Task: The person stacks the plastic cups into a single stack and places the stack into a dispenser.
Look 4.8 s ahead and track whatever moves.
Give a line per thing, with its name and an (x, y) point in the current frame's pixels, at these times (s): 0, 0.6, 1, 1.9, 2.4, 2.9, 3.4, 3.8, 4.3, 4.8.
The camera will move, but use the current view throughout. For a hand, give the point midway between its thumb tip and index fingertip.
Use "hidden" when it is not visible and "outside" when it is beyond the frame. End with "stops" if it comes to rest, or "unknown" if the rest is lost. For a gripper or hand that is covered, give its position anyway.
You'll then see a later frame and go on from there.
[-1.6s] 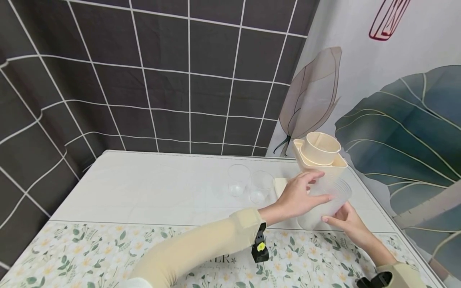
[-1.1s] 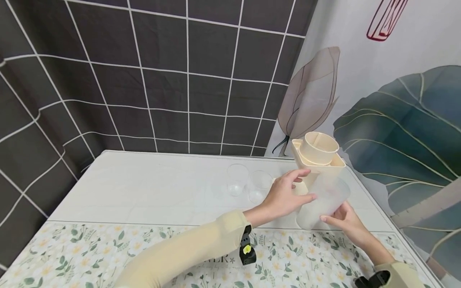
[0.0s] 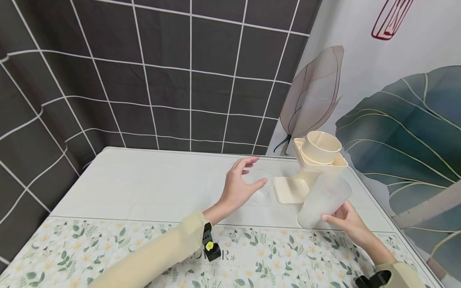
clear plastic cup: (238, 178) (238, 178) (238, 178) (238, 178) (238, 179) (237, 180) (238, 178) (239, 178) (242, 177) (248, 178)
left hand: (265, 169) (243, 169) (240, 170) (241, 174) (241, 175) (239, 175) (239, 172) (240, 171) (244, 171) (251, 173)

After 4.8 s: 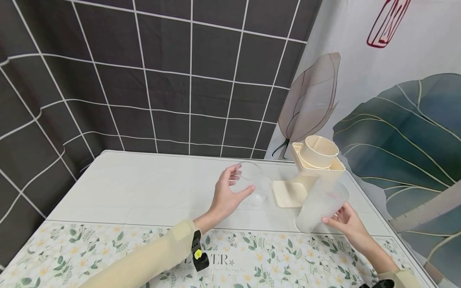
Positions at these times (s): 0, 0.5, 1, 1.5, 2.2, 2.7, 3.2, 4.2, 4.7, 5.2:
clear plastic cup: (247, 182) (256, 185) (267, 186) (282, 182) (299, 175) (312, 169) (320, 166) (338, 167) (340, 172) (338, 177)
left hand: (250, 176) (261, 181) (270, 183) (285, 179) (302, 171) (316, 164) (320, 160) (338, 162) (338, 164) (339, 171)

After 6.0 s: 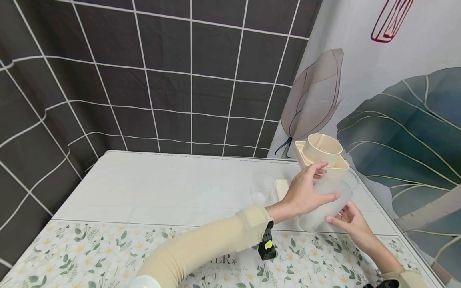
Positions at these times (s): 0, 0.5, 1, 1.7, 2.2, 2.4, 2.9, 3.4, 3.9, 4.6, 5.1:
left hand: (337, 178) (338, 181) (338, 183) (336, 185) (336, 185) (333, 188) (308, 190) (286, 188) (270, 183) (259, 176) (264, 178)

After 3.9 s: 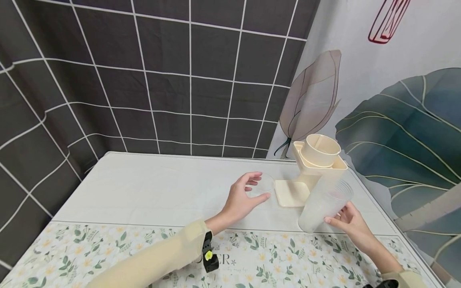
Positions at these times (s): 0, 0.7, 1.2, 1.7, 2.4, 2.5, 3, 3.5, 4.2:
left hand: (269, 184) (258, 177) (263, 179) (265, 182) (267, 186) (267, 187) (267, 189) (267, 190) (273, 189)

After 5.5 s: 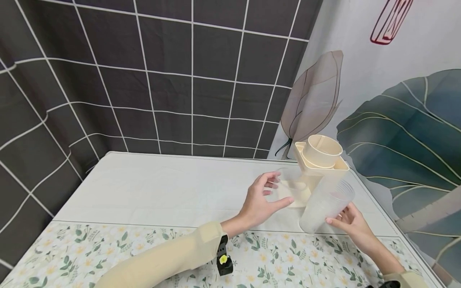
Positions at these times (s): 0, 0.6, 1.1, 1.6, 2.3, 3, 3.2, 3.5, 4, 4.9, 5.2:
clear plastic cup: (286, 187) (295, 182) (304, 179) (312, 174) (322, 167) (334, 161) (336, 162) (337, 163) (341, 168) (341, 178) (340, 184)
left hand: (290, 186) (300, 181) (307, 178) (316, 173) (324, 166) (334, 159) (336, 161) (337, 163) (339, 165) (341, 171) (341, 177)

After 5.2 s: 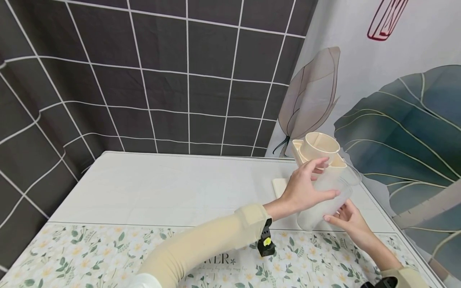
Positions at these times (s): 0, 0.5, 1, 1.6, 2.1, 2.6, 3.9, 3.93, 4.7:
stack of translucent plastic cups: (324, 206) (324, 206) (324, 205) (325, 204) (326, 201) (327, 201) (329, 195) (329, 195) (341, 169)
left hand: (338, 174) (337, 178) (335, 183) (333, 182) (324, 195) (318, 206) (319, 199) (319, 199) (326, 177)
right hand: (332, 203) (332, 203) (331, 203) (330, 202) (332, 204) (333, 206) (337, 201) (337, 200) (349, 178)

